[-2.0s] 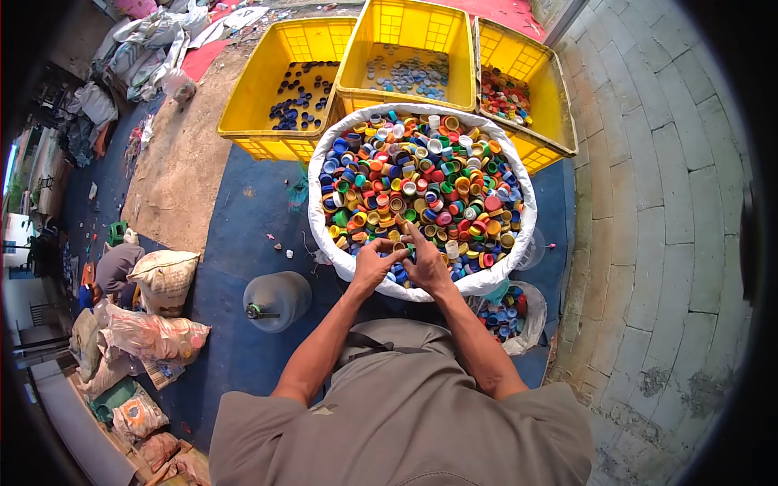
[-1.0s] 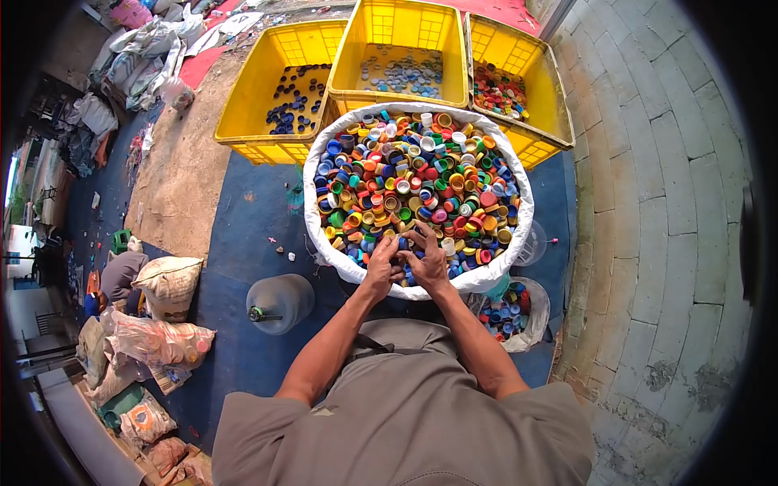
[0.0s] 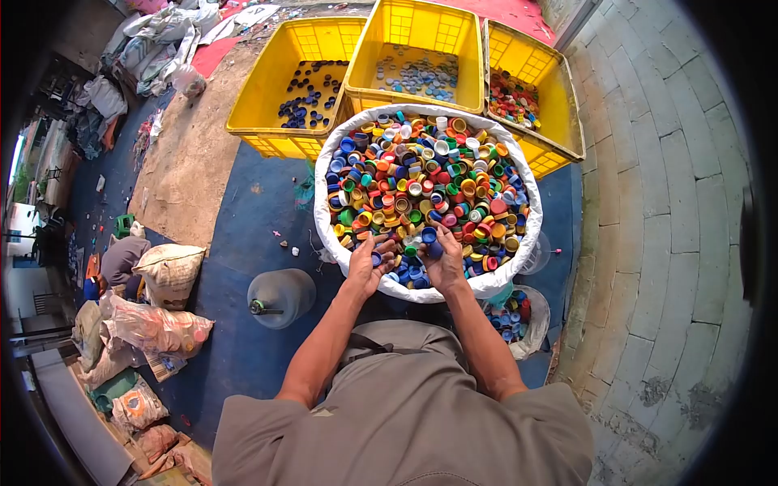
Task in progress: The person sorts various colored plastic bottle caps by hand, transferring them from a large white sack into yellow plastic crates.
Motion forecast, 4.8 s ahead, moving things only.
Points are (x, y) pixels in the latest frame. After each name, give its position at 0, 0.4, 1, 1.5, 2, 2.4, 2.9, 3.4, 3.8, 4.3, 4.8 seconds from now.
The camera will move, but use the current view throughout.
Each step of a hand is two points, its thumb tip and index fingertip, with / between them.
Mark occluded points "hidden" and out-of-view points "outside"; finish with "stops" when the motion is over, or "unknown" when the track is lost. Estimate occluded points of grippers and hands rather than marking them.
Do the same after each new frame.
handful of dark blue bottle caps: (432, 243) (447, 259) (477, 283) (460, 251) (405, 240) (337, 159) hidden hidden hidden hidden hidden
handful of dark blue bottle caps: (376, 259) (385, 254) (401, 247) (415, 240) (358, 243) (304, 156) hidden hidden hidden hidden hidden
left hand: (371, 234)/(385, 236) (408, 236)/(401, 234) (446, 219)/(434, 204) (415, 213)/(429, 222) (355, 227)/(361, 224) (288, 146)/(309, 144) (289, 182)/(293, 183) (349, 230)/(345, 234) (377, 246)/(362, 218) (373, 253)/(366, 222) (378, 248)/(371, 225)
right hand: (441, 229)/(434, 224) (454, 250)/(452, 238) (485, 266)/(483, 263) (446, 240)/(451, 234) (405, 242)/(399, 223) (347, 158)/(342, 155) (366, 197)/(371, 189) (444, 247)/(468, 230) (450, 255)/(468, 239) (432, 261)/(444, 243) (418, 265)/(426, 246)

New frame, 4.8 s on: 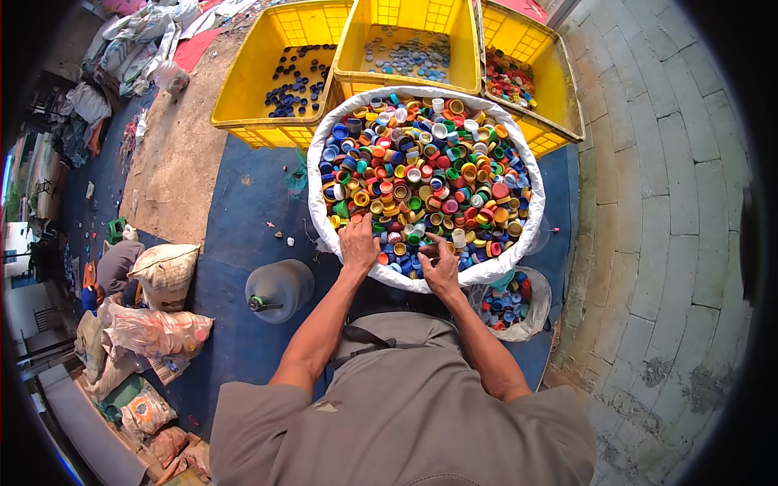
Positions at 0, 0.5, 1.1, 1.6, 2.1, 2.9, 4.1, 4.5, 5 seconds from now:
handful of light blue bottle caps: hidden hidden (346, 223) (328, 245) hidden hidden hidden hidden (449, 176)
handful of light blue bottle caps: hidden hidden hidden hidden (413, 236) hidden (475, 256) (499, 277) (503, 261)
left hand: (378, 239)/(370, 215) (382, 238)/(376, 224) (335, 221)/(340, 212) (321, 231)/(328, 225) (356, 232)/(352, 229) (383, 238)/(370, 218) (433, 201)/(423, 193) (459, 160)/(452, 141) (450, 158)/(464, 166)
right hand: (421, 255)/(429, 235) (419, 256)/(425, 236) (400, 253)/(402, 231) (381, 246)/(387, 216) (421, 238)/(415, 225) (424, 258)/(427, 246) (481, 250)/(475, 239) (505, 275)/(501, 260) (508, 261)/(502, 245)

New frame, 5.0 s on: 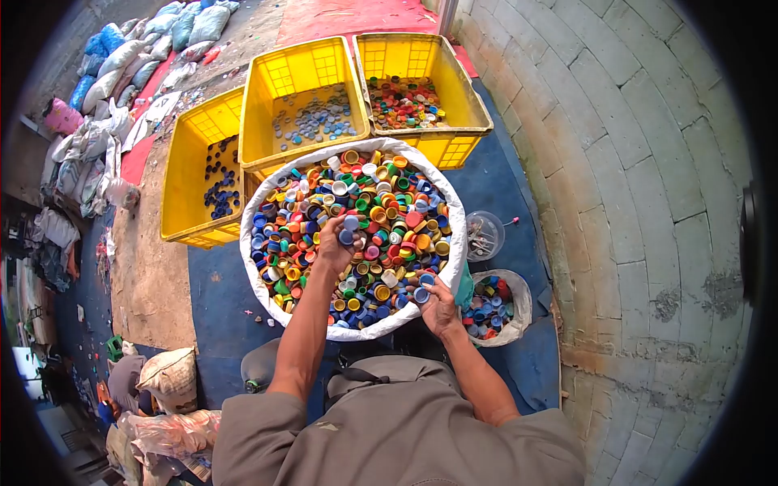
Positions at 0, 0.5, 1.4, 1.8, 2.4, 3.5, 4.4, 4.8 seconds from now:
handful of light blue bottle caps: (348, 231) (339, 292) hidden hidden hidden hidden hidden hidden
handful of light blue bottle caps: (424, 288) (378, 289) hidden hidden hidden hidden hidden hidden
handful of dark blue bottle caps: hidden hidden hidden hidden hidden hidden (289, 261) (294, 316)
left hand: (342, 215)/(359, 215) (327, 276)/(341, 275) (277, 289)/(290, 299) (291, 301)/(294, 303) (274, 320)/(277, 321) (307, 218)/(299, 204) (274, 254)/(284, 249) (282, 296)/(288, 306)
right hand: (428, 286)/(420, 272) (384, 291)/(374, 277) (390, 286)/(384, 283) (354, 287)/(361, 281) (309, 236)/(301, 210) (373, 306)/(367, 295) (350, 220)/(357, 212) (344, 202)/(341, 189)

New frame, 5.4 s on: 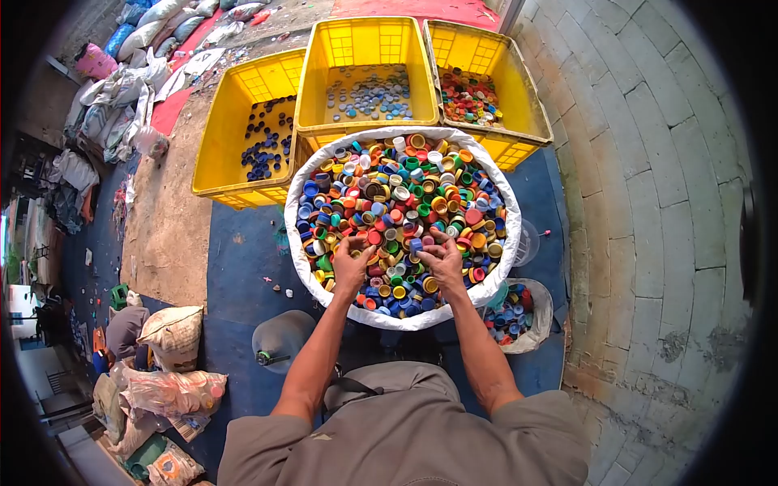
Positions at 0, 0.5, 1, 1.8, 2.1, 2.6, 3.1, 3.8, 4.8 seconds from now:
handful of dark blue bottle caps: (417, 245) (437, 265) (441, 273) (368, 288) (337, 271) hidden hidden hidden hidden
handful of dark blue bottle caps: hidden hidden (380, 264) (329, 295) (300, 276) hidden hidden hidden hidden
left hand: (373, 247)/(364, 241) (398, 220)/(389, 204) (369, 245)/(388, 247) (312, 282)/(326, 275) (280, 263)/(296, 259) (224, 232)/(243, 224) (338, 272)/(327, 263) (362, 240)/(355, 221) (341, 277)/(345, 271)
right hand: (420, 254)/(431, 234) (447, 269)/(452, 256) (452, 265)/(442, 261) (374, 271)/(360, 273) (343, 262)/(330, 261) (284, 235)/(292, 212) (380, 306)/(376, 289) (408, 301)/(408, 285) (374, 292)/(383, 270)

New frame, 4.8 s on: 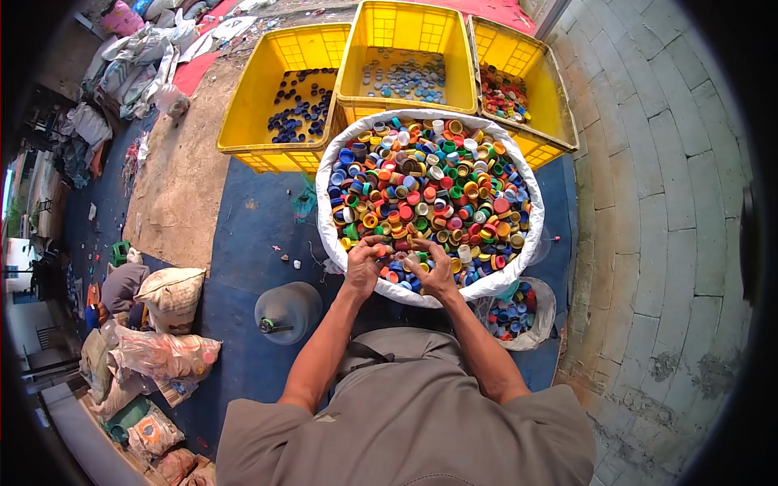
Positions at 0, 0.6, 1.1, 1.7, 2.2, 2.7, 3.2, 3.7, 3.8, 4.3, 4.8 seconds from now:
handful of orange-red bottle caps: (379, 250) (354, 280) hidden hidden hidden (360, 244) (362, 247) (409, 244) (421, 245) (529, 139) hidden
handful of red bottle caps: hidden hidden hidden (442, 263) (440, 262) (430, 194) (415, 194) (466, 232) (471, 247) (546, 151) hidden
left hand: (376, 244)/(379, 239) (350, 260)/(355, 263) (373, 244)/(366, 242) (397, 216)/(388, 206) (405, 219)/(397, 210) (353, 231)/(363, 228) (355, 242)/(361, 240) (406, 231)/(417, 228) (415, 230)/(429, 232) (510, 113)/(514, 135) (396, 195)/(414, 207)
right hand: (406, 262)/(417, 242) (404, 222)/(409, 197) (419, 223)/(424, 209) (452, 259)/(440, 247) (446, 255)/(437, 250) (418, 206)/(431, 190) (409, 196)/(423, 182) (478, 231)/(469, 216) (482, 247)/(474, 232) (567, 176)/(546, 155) (510, 246)/(513, 234)

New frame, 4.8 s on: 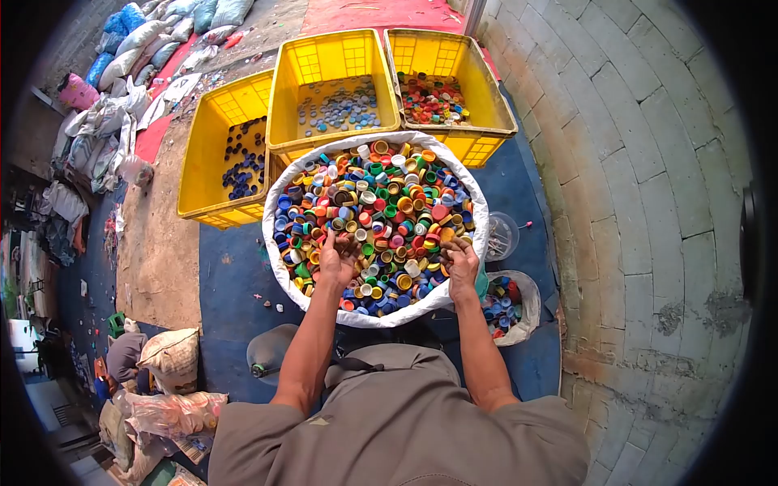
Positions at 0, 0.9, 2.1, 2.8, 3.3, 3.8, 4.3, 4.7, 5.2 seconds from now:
handful of green bottle caps: hidden hidden (391, 283) hidden hidden (396, 269) (413, 300) (411, 293) (384, 272)
handful of green bottle caps: hidden hidden (323, 266) (316, 283) (311, 297) hidden hidden hidden (355, 280)
left hand: (327, 230)/(345, 237) (316, 285)/(320, 285) (327, 275)/(316, 252) (322, 266)/(314, 254) (303, 278)/(309, 281) (349, 252)/(338, 242) (362, 238)/(356, 220) (368, 235)/(369, 233) (353, 255)/(362, 261)
right hand: (449, 251)/(452, 238) (384, 272)/(389, 258) (400, 273)/(391, 270) (379, 282)/(379, 265) (372, 280)/(360, 265) (388, 275)/(388, 263) (414, 296)/(408, 286) (411, 286)/(407, 280) (366, 270)/(375, 254)

